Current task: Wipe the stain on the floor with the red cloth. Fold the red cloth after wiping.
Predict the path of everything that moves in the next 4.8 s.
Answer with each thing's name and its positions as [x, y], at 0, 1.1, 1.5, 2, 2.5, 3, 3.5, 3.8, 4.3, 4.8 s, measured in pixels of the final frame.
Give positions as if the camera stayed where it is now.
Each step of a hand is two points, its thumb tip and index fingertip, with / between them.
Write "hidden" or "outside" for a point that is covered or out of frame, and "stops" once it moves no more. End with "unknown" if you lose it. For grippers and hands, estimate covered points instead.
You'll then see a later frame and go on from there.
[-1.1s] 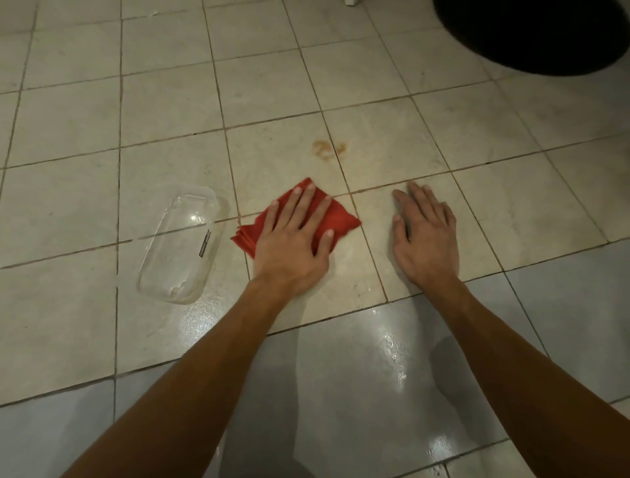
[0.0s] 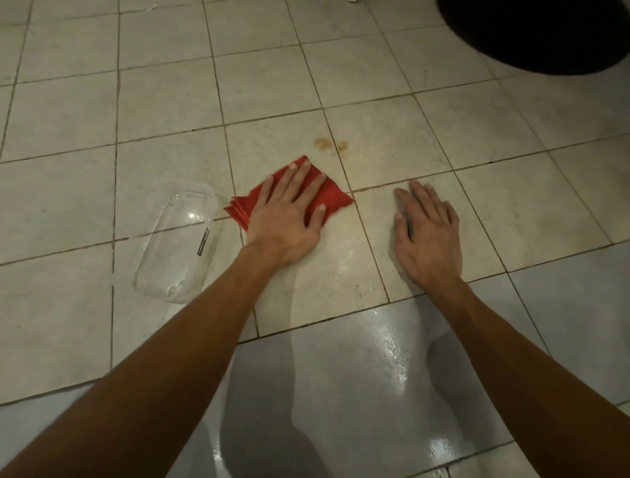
red cloth: [290, 197] [288, 168] [287, 170] [292, 164] [288, 175] [290, 178] [295, 206] [318, 227] [340, 265] [353, 310]
left hand: [322, 204]/[317, 170] [322, 169]/[315, 138] [320, 173]/[315, 143] [328, 166]/[321, 136] [320, 177]/[316, 148] [325, 182]/[320, 152] [328, 212]/[324, 179] [354, 239]/[350, 201] [379, 278]/[375, 238] [304, 310]/[304, 274]
right hand: [403, 214]/[403, 187] [403, 214]/[403, 188] [403, 214]/[403, 188] [403, 214]/[403, 188] [403, 214]/[404, 189] [405, 214]/[404, 189] [404, 215]/[403, 190] [404, 215]/[403, 190] [430, 209]/[426, 185] [358, 267]/[370, 234]

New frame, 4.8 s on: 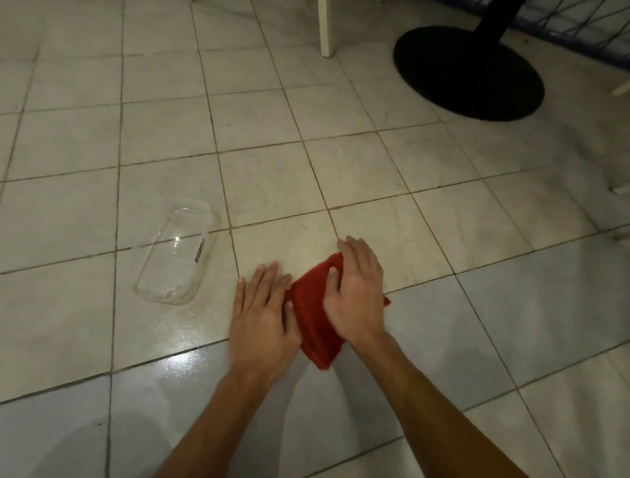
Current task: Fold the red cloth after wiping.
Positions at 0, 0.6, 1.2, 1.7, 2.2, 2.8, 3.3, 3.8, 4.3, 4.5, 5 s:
red cloth: [330, 306] [432, 282] [321, 321] [323, 327] [320, 345] [324, 356] [324, 353] [267, 290] [172, 246] [167, 247] [168, 258]
left hand: [289, 304]/[288, 275] [269, 289]/[271, 265] [259, 296]/[270, 270] [310, 284]/[308, 261] [294, 318]/[301, 313] [300, 340]/[303, 327] [302, 332]/[305, 318] [243, 284]/[242, 278] [133, 247]/[128, 249] [133, 254]/[126, 260] [133, 270]/[132, 273]
right hand: [334, 268]/[343, 242] [398, 271]/[426, 250] [304, 342]/[297, 306] [348, 287]/[347, 267] [350, 327]/[347, 318] [355, 348]/[350, 335] [341, 343]/[345, 332] [292, 270]/[291, 262] [197, 213]/[182, 192] [187, 211]/[173, 197] [178, 224]/[165, 217]

